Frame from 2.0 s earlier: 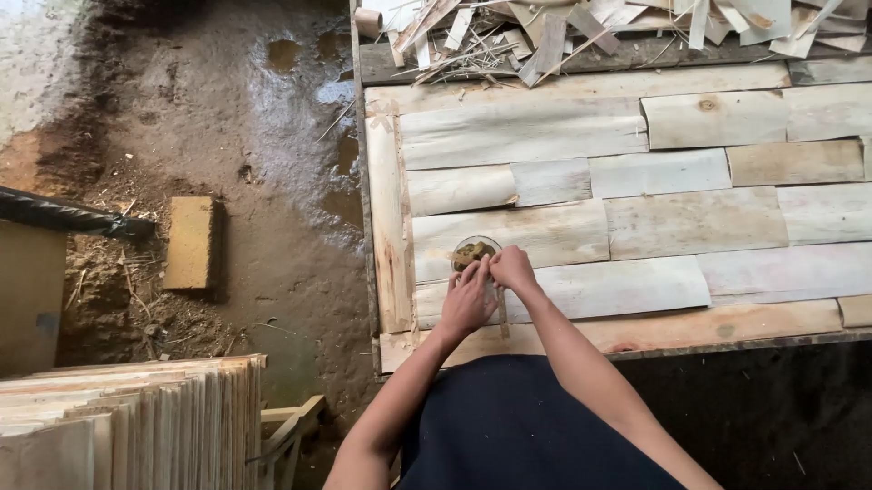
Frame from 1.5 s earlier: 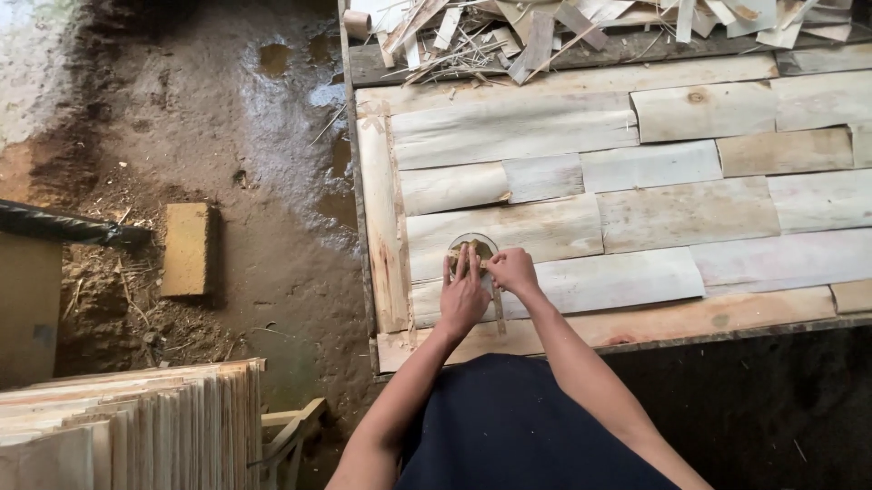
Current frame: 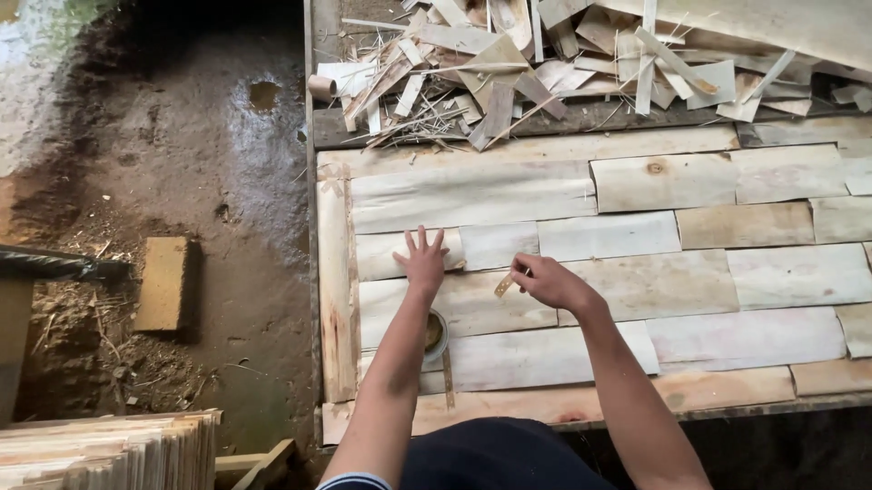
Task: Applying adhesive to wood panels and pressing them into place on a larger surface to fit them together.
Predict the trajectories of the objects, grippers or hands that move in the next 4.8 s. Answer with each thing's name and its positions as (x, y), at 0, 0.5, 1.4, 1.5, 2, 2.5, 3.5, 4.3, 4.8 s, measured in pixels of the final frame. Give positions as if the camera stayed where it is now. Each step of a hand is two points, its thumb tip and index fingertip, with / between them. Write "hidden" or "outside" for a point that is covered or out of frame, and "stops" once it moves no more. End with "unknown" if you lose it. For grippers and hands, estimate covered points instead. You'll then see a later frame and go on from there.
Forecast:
long brown paper tape strip: (504, 284) (467, 293) (469, 269) (455, 275) (467, 264) (470, 278) (465, 259) stops
right hand: (513, 275)/(519, 283) (461, 287)/(466, 289) (455, 261)/(458, 257) (449, 276)/(453, 272) (463, 265)/(468, 260) (465, 255)/(468, 252) (462, 228)/(463, 225) (462, 227)/(464, 223) (460, 224)/(468, 209)

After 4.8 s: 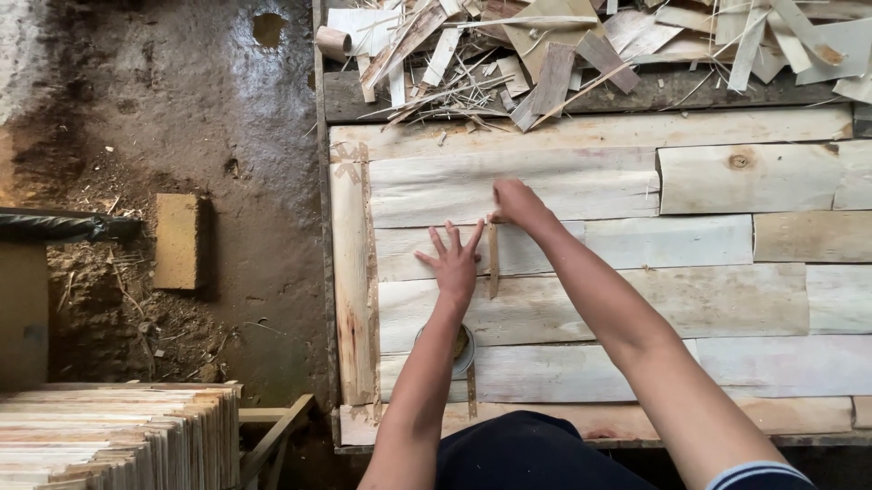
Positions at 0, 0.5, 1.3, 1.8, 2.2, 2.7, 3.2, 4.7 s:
left hand: (478, 259)/(481, 222) (478, 259)/(486, 221) (476, 259)/(485, 222) (478, 261)/(486, 223) (478, 260)/(485, 224) (478, 259)/(485, 223) (477, 261)/(483, 225) (433, 299)/(423, 288)
right hand: (490, 221)/(500, 203) (490, 227)/(512, 219) (489, 289)/(515, 270) (484, 276)/(511, 263) (486, 288)/(509, 265) (487, 286)/(507, 266) (475, 261)/(480, 233) (494, 302)/(494, 311)

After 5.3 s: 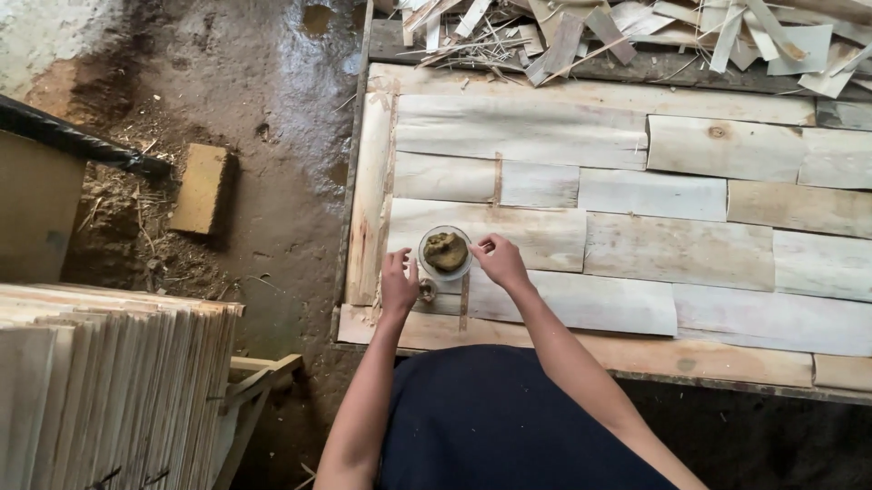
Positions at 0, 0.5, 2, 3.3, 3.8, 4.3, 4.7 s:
small brown tape roll: (426, 291) (424, 293) (449, 275) (459, 275) (460, 276) (451, 287) (447, 302)
left hand: (414, 260)/(411, 251) (427, 303)/(425, 277) (464, 283)/(448, 260) (466, 270)/(470, 266) (460, 267)/(471, 268) (465, 300)/(459, 275) (455, 318)/(452, 290)
right hand: (473, 248)/(478, 247) (467, 288)/(464, 289) (460, 276)/(462, 265) (470, 274)/(470, 253) (462, 268)/(469, 256) (475, 254)/(490, 235) (476, 254)/(485, 246)

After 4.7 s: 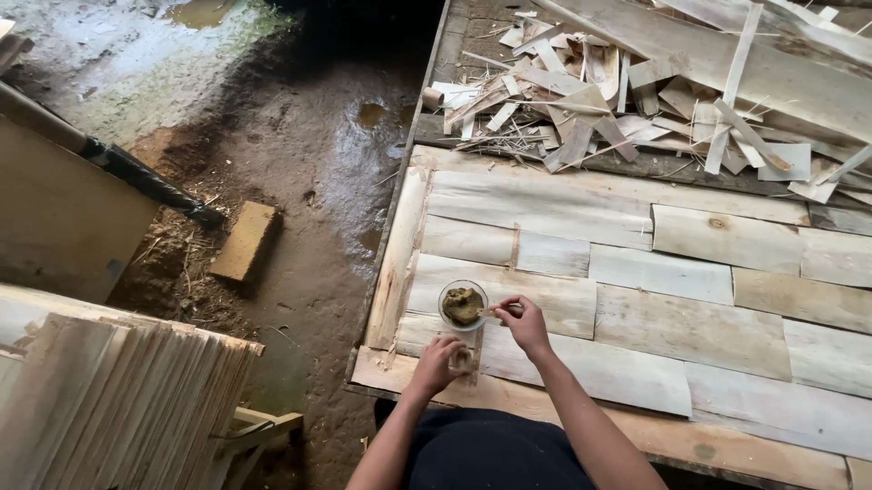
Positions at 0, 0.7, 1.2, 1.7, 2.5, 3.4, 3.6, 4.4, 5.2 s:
short brown paper tape strip: (488, 310) (488, 312) (486, 314) (482, 312) (488, 318) (498, 306) (543, 270) (565, 233) (534, 179)
left hand: (467, 374)/(466, 346) (455, 317)/(453, 304) (480, 336)/(485, 312) (488, 344)/(490, 311) (489, 354)/(487, 315) (490, 348)/(488, 309) (495, 320)/(505, 298) (508, 214)/(527, 194) (507, 215)/(528, 197)
right hand: (492, 310)/(500, 304) (500, 309)/(512, 305) (500, 314)/(505, 310) (499, 315)/(501, 312) (486, 324)/(488, 330) (509, 309)/(511, 312) (549, 273)/(550, 277) (573, 240)/(568, 243) (538, 182)/(535, 182)

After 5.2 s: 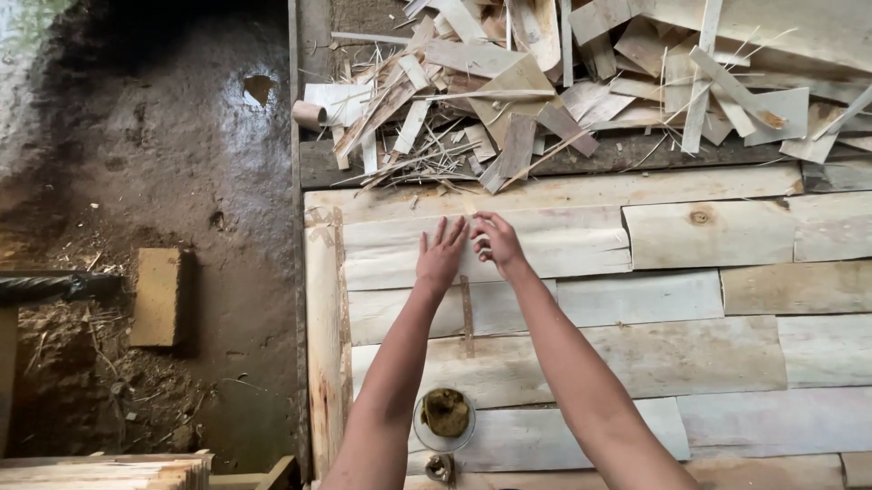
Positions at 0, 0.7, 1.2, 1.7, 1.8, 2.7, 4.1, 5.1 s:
left hand: (448, 256)/(469, 226) (454, 242)/(470, 220) stops
right hand: (477, 220)/(473, 217) (478, 228)/(475, 229) (480, 235)/(475, 232) (491, 245)/(473, 220) (487, 237)/(474, 218) (483, 219)/(469, 214) (487, 227)/(469, 210) (490, 252)/(469, 223)

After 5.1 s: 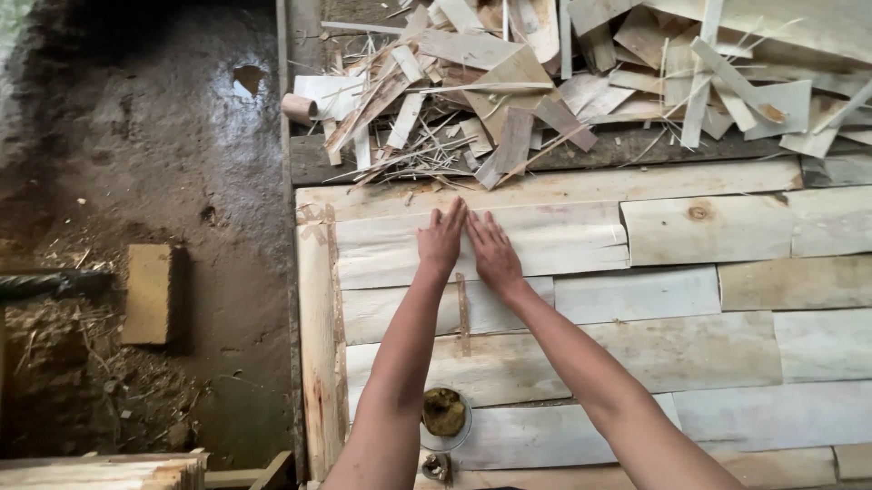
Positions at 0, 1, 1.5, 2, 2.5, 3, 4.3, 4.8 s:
left hand: (450, 233)/(465, 208) (446, 236)/(450, 214) (453, 255)/(448, 228) (451, 281)/(446, 259) (402, 372)/(403, 391) (423, 413)/(408, 395) (437, 253)/(454, 227) (440, 252)/(453, 226)
right hand: (485, 248)/(463, 219) (481, 236)/(464, 213) (484, 242)/(465, 214) (489, 283)/(485, 252) (484, 350)/(492, 358) (471, 407)/(469, 405) (473, 244)/(463, 220) (475, 228)/(457, 207)

